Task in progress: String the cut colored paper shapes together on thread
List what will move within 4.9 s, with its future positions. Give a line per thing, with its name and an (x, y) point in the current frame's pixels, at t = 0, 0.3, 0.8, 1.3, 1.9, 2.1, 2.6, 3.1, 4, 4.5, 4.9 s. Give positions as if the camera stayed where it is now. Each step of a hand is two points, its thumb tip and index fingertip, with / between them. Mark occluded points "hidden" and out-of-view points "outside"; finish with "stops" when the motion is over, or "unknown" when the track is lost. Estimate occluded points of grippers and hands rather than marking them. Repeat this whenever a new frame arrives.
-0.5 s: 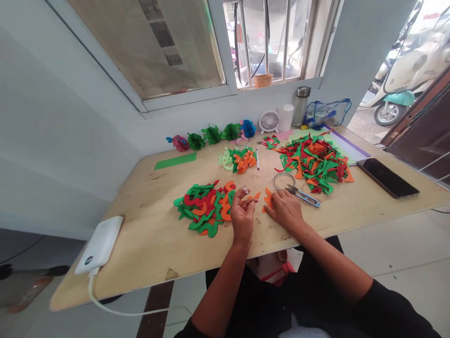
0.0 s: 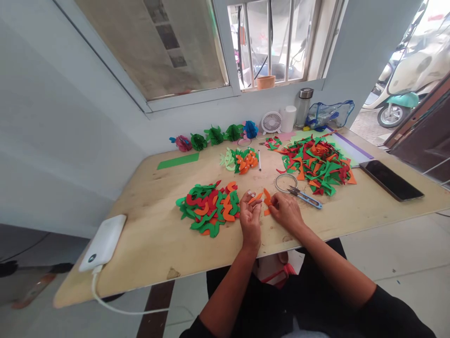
wavy orange paper cutout: (267, 200) (268, 200) (271, 217) (270, 220) (276, 225) (275, 226) (274, 224) (278, 210) (270, 209) (273, 210) (273, 211)
curved orange paper cutout: (256, 198) (255, 198) (261, 198) (260, 200) (263, 200) (263, 201) (261, 198) (260, 200) (255, 201) (246, 204) (246, 204)
left hand: (259, 205)/(252, 193) (258, 204)/(251, 194) (263, 202)/(254, 187) (264, 205)/(253, 189) (269, 207)/(256, 189) (269, 208)/(257, 189) (268, 206)/(257, 187) (273, 204)/(255, 186) (269, 209)/(250, 191) (273, 211)/(263, 190) (273, 214)/(268, 193)
right hand: (273, 206)/(273, 205) (272, 206)/(271, 204) (272, 219)/(272, 215) (284, 206)/(281, 203) (282, 203)/(281, 205) (281, 203)/(282, 207) (284, 211)/(284, 202) (280, 207)/(285, 192) (281, 209)/(282, 202) (279, 209)/(277, 213) (278, 211)/(276, 213)

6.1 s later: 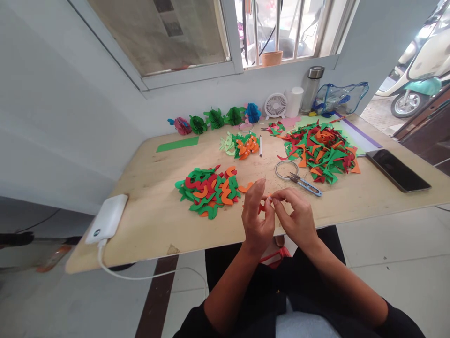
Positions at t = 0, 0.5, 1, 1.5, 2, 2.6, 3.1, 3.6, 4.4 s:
wavy orange paper cutout: (264, 204) (261, 204) (260, 204) (270, 197) (268, 192) (256, 172) stops
left hand: (269, 203)/(268, 185) (268, 202)/(262, 185) (270, 200)/(260, 181) (266, 198)/(258, 180) (265, 193)/(259, 176) (253, 168)/(246, 152) (256, 170)/(247, 154) (256, 173)/(247, 155) (252, 172)/(245, 159)
right hand: (275, 200)/(272, 204) (274, 200)/(268, 199) (273, 195)/(272, 198) (275, 188)/(276, 192) (272, 183)/(273, 189) (260, 156)/(262, 163) (261, 157)/(259, 158) (258, 162)/(257, 164) (262, 158)/(265, 163)

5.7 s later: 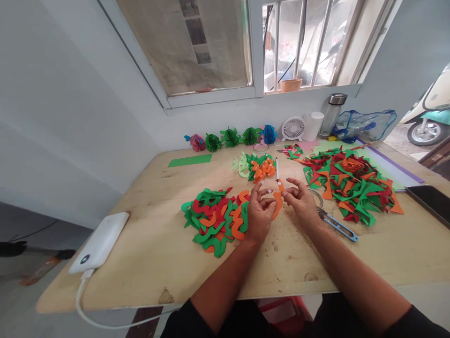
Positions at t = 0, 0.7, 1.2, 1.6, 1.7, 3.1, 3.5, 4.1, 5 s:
right hand: (282, 192)/(286, 181) (283, 190)/(286, 182) (276, 197)/(276, 201) (276, 200)/(275, 203) (276, 201)/(275, 204) (277, 202)/(278, 207) (277, 202)/(279, 207) (279, 202)/(279, 206) (279, 199)/(280, 204)

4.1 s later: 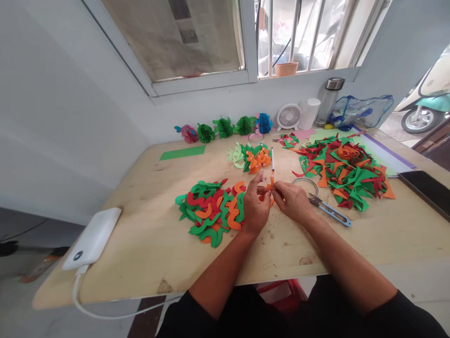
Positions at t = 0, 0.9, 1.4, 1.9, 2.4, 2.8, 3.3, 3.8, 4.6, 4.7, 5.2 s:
wavy orange paper cutout: (271, 186) (270, 183) (272, 183) (284, 191) (287, 196) (289, 197) (285, 194) (287, 196) (279, 190) (276, 185) (272, 183)
left hand: (267, 195)/(263, 171) (267, 190)/(257, 170) (272, 192)/(260, 171) (283, 200)/(269, 171) (282, 204)/(275, 174) (281, 205)/(279, 176) (278, 202)/(274, 173) (279, 204)/(277, 173) (274, 198)/(267, 170) (273, 195)/(262, 169) (271, 192)/(258, 170)
right hand: (274, 192)/(274, 196) (274, 188)/(275, 194) (275, 184)/(278, 190) (278, 183)/(278, 185) (280, 180)/(281, 183) (282, 180)/(284, 183) (288, 178)/(291, 179) (280, 180)/(280, 181) (289, 174)/(290, 176) (289, 174)/(289, 172) (273, 186)/(277, 171)

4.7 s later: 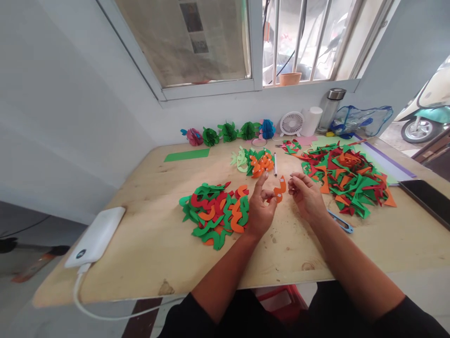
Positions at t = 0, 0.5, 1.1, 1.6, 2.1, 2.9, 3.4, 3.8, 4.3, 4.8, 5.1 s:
wavy orange paper cutout: (280, 190) (276, 187) (284, 185) (282, 185) (275, 184) (277, 181) stops
left hand: (276, 199)/(266, 173) (275, 196)/(262, 174) (277, 192)/(277, 196) (274, 193)/(267, 186) (268, 191)/(261, 184) (269, 193)/(265, 184) (270, 193)/(266, 185) (271, 193)/(268, 184) (274, 194)/(269, 185) (273, 194)/(269, 186) (271, 192)/(266, 184)
right hand: (292, 179)/(292, 177) (277, 190)/(280, 176) (286, 183)/(291, 171) (285, 184)/(290, 172) (284, 185)/(283, 183) (274, 191)/(274, 194) (275, 192)/(275, 195) (275, 192)/(275, 195) (274, 194)/(276, 196) (274, 194)/(276, 196) (277, 189)/(279, 191)

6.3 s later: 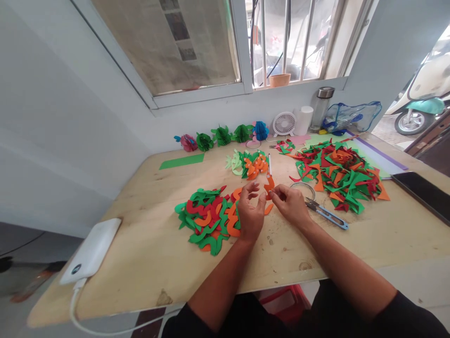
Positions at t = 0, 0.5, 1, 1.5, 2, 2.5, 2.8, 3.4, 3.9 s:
wavy orange paper cutout: (269, 186) (263, 190) (263, 189) (265, 190) (266, 198) (264, 201) (270, 205) (275, 209) (275, 209)
left hand: (264, 194)/(258, 183) (267, 196)/(251, 177) (264, 196)/(250, 177) (264, 197)/(252, 178) (265, 193)/(252, 178) (265, 190)/(255, 179) (274, 195)/(267, 183) (281, 202)/(274, 184) (281, 203)/(274, 185)
right hand: (271, 194)/(273, 201) (269, 201)/(272, 206) (268, 200)/(268, 205) (269, 197)/(268, 203) (268, 196)/(270, 205) (266, 197)/(271, 207) (275, 188)/(273, 190) stops

